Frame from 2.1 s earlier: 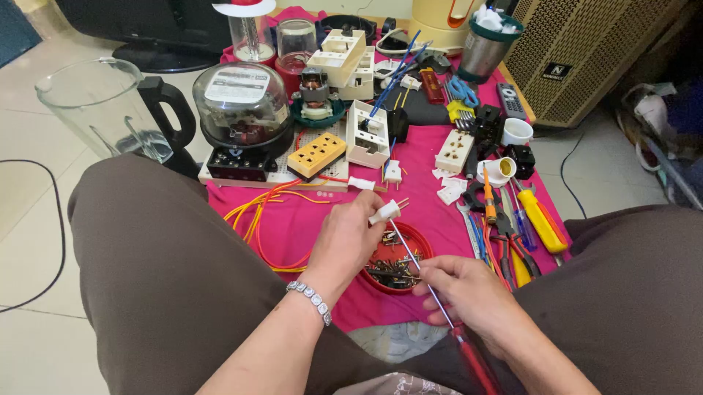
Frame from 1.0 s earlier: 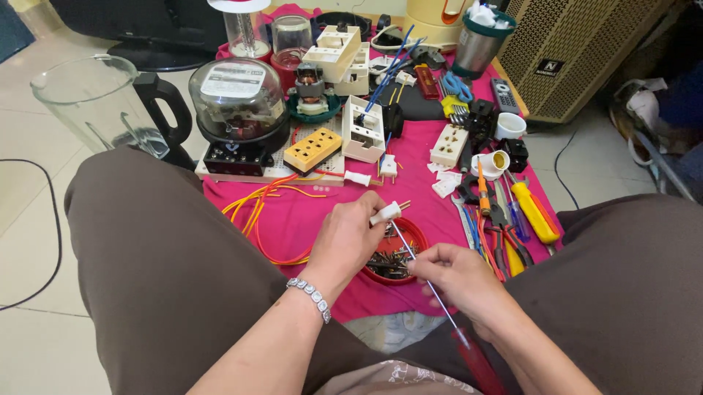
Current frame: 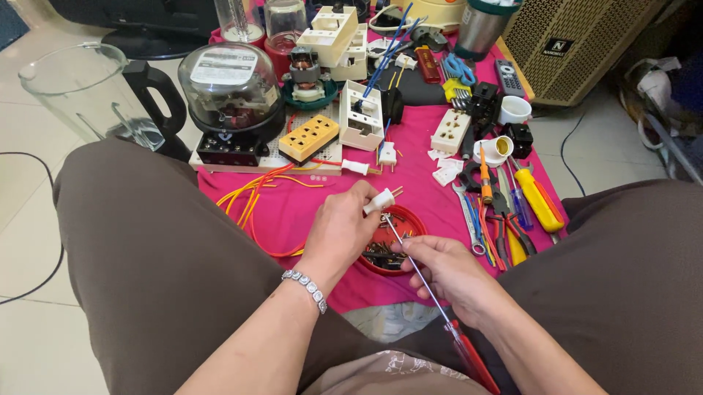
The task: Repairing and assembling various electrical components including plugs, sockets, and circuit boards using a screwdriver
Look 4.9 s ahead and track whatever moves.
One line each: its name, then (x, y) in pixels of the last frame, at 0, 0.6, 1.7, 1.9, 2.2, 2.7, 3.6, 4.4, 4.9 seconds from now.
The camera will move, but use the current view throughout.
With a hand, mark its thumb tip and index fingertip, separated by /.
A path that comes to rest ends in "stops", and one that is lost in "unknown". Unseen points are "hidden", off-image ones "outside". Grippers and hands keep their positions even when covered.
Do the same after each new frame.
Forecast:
white two-pin plug: (381, 201) (390, 194) (359, 179) (356, 175) (356, 174) (357, 173) (348, 173) (357, 175) (353, 169)
long red-handled screwdriver: (444, 314) (427, 268) (464, 261) (462, 259) (420, 227) (462, 254) (410, 237) (460, 265) (458, 261)
left hand: (377, 208)/(376, 202) (375, 208)/(385, 196) (361, 193)/(355, 179) (359, 190)/(351, 176) (360, 187)/(353, 173) (361, 185)/(354, 172) (352, 187)/(345, 173) (363, 188)/(354, 175) (361, 178)/(345, 165)
right hand: (403, 244)/(392, 250) (387, 205)/(396, 208) (420, 213)/(419, 213) (417, 217)/(416, 216) (385, 224)/(392, 228) (401, 228)/(404, 228) (375, 237)/(370, 229) (400, 236)/(399, 238) (436, 246)/(429, 240)

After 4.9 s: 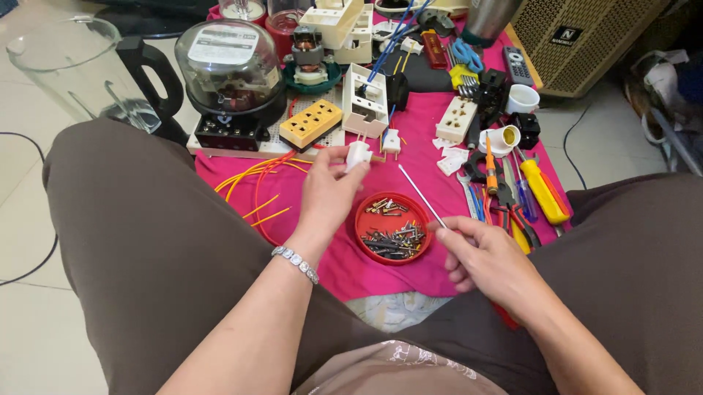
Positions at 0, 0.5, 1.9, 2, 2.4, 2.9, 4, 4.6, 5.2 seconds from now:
white two-pin plug: (358, 155) (346, 151) (354, 160) (355, 159) (360, 162) (365, 166) (370, 168) stops
long red-handled screwdriver: (464, 251) (441, 201) (421, 181) stops
small orange tester screwdriver: (491, 168) (491, 168) (390, 194) (388, 195) (392, 197) (397, 198) (402, 204) (392, 196) (392, 194)
left hand: (366, 165)/(349, 151) (344, 151)/(349, 153) (364, 171)/(353, 161) (363, 173)/(353, 160) (367, 176)/(359, 162) (371, 181)/(362, 163) (372, 185)/(369, 167) stops
right hand: (441, 235)/(433, 230) (431, 191)/(426, 178) (391, 201)/(385, 189) (389, 206)/(380, 185) (395, 206)/(387, 189) (399, 207)/(389, 191) (399, 192)/(390, 183) (395, 196)/(382, 188) (394, 198)/(380, 188)

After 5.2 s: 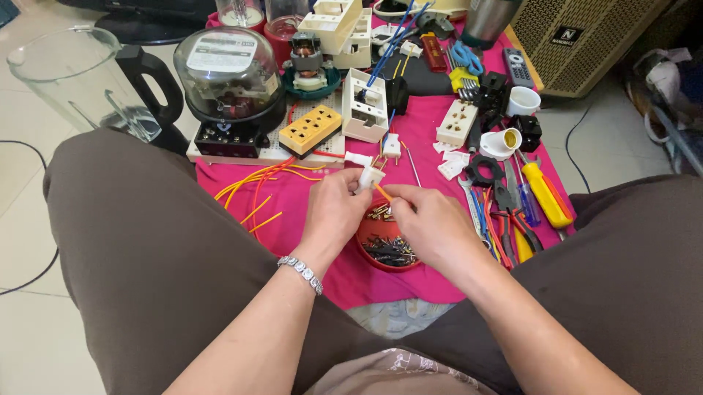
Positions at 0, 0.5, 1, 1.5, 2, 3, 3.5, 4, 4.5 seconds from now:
white two-pin plug: (370, 178) (363, 169) (386, 189) (376, 181) (360, 168) (402, 193) (387, 190) (394, 193) (357, 166)
small orange tester screwdriver: (392, 201) (412, 194) (442, 190) (441, 194) (464, 202) hidden hidden (446, 225) (446, 225)
white plug cover half: hidden hidden hidden hidden hidden (385, 176) (382, 176) (396, 174) (430, 159)
red wire pair: (255, 214) (257, 215) (266, 217) (265, 218) (262, 218) (269, 216) (268, 217) stops
left hand: (372, 192)/(372, 175) (371, 187)/(360, 170) (394, 207)/(388, 195) (381, 197)/(375, 184) (373, 181)/(365, 168) (398, 188)/(394, 179) (382, 179)/(390, 189) (390, 180)/(394, 180) (374, 180)/(367, 173)
right hand: (393, 204)/(379, 194) (412, 189)/(402, 182) (421, 188)/(425, 191) (424, 196)/(424, 196) (461, 202)/(466, 191) (412, 185)/(409, 177) (402, 180)/(399, 167) (408, 177)/(408, 171) (460, 173)/(460, 172)

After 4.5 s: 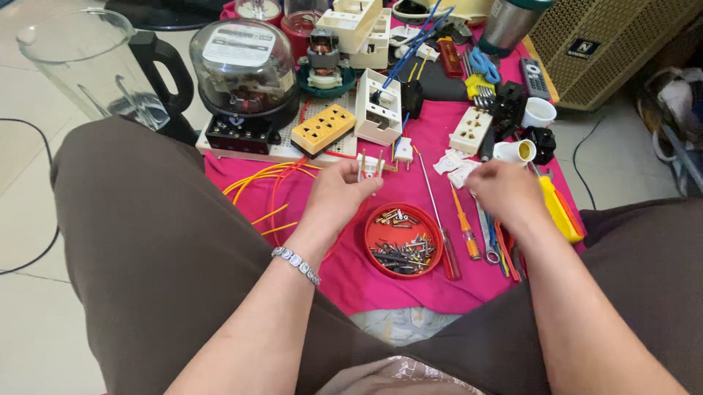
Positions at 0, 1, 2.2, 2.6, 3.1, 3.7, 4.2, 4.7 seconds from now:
white two-pin plug: (370, 168) (362, 183) (365, 189) (369, 187) (367, 189) (352, 183) (359, 186) (357, 184)
small orange tester screwdriver: (465, 225) (386, 220) (470, 204) (479, 197) (472, 228) (476, 151) (451, 173) (453, 184)
red wire pair: (272, 214) (352, 234) (354, 238) (354, 238) (352, 235) stops
left hand: (387, 183)/(380, 175) (361, 164)/(362, 168) (367, 168)/(363, 169) (368, 169)/(376, 163) (370, 171)/(369, 160) (353, 170)/(354, 161) (359, 172)/(362, 164) (356, 172)/(359, 163)
right hand: (473, 180)/(472, 178) (385, 217)/(372, 195) (457, 186)/(446, 164) (472, 173)/(474, 158) (459, 201)/(466, 198) (470, 151)/(465, 151) (430, 192)/(430, 187) (439, 191)/(435, 185)

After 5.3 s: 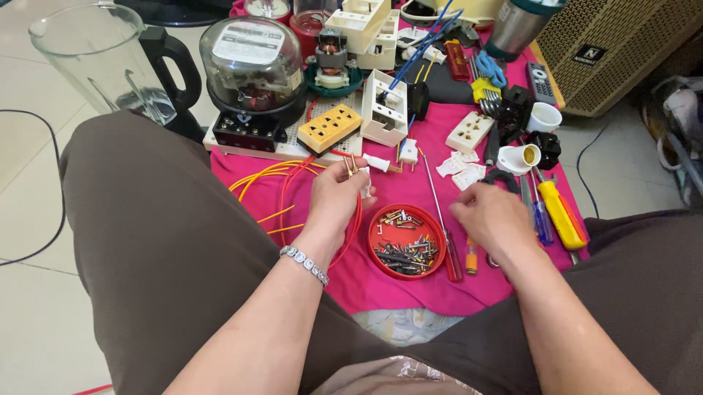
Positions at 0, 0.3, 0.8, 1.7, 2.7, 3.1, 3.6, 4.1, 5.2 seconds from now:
white two-pin plug: (364, 181) (361, 183) (355, 175) (369, 166) (360, 157) (360, 157) (359, 157) (368, 163) (364, 158)
long red-handled screwdriver: (442, 222) (442, 222) (471, 210) (505, 161) (457, 236) (453, 234) (454, 233) (465, 233) (462, 238)
small orange tester screwdriver: (471, 247) (485, 212) stops
red wire pair: (354, 234) (351, 235) (351, 234) (358, 219) (344, 227) (343, 230) (342, 229) (271, 194) (272, 192)
left hand: (366, 175)/(368, 164) (361, 174)/(364, 164) (365, 175)/(367, 163) (380, 171)/(369, 163) (366, 156)/(364, 159) (364, 154)/(363, 158) (364, 154)/(363, 157) (371, 164)/(370, 168) (366, 159)/(364, 162)
right hand: (455, 208)/(461, 207) (442, 223)/(446, 224) (464, 201)/(458, 202) (481, 161)/(484, 166) (453, 240)/(438, 220) (451, 241)/(438, 220) (452, 240)/(438, 222) (465, 242)/(448, 220) (457, 248)/(444, 227)

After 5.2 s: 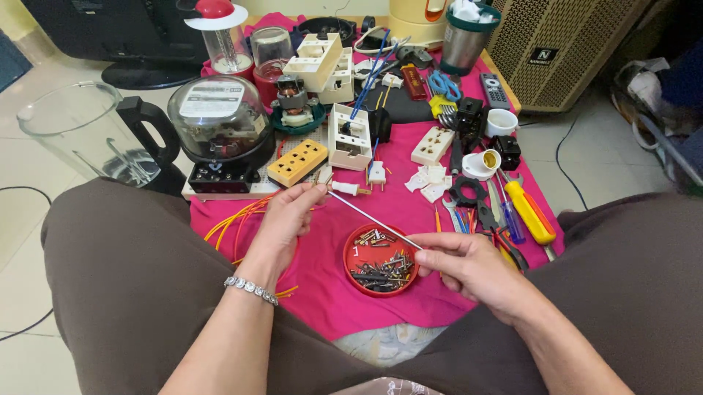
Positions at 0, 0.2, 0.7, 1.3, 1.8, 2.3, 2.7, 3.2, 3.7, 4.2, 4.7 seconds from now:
white two-pin plug: (323, 187) (324, 187) (332, 193) (334, 195) (336, 196) (330, 191) (325, 189) (324, 190) (324, 189) (318, 184) (317, 185)
left hand: (325, 187)/(324, 190) (325, 189)/(326, 198) (335, 199)/(334, 200) (337, 201)/(337, 201) (339, 201)/(339, 205) (335, 196)/(336, 200) (331, 192)/(332, 196) (331, 192)/(329, 199) (333, 189)/(326, 198) (325, 186)/(323, 192) (326, 184)/(323, 190)
right hand: (419, 258)/(408, 240) (416, 261)/(409, 237) (426, 253)/(418, 250) (424, 253)/(420, 256) (418, 255)/(415, 256) (426, 268)/(406, 245) (423, 271)/(414, 237) (425, 265)/(417, 242) (428, 260)/(419, 242) (422, 252)/(419, 239) (425, 260)/(438, 240)

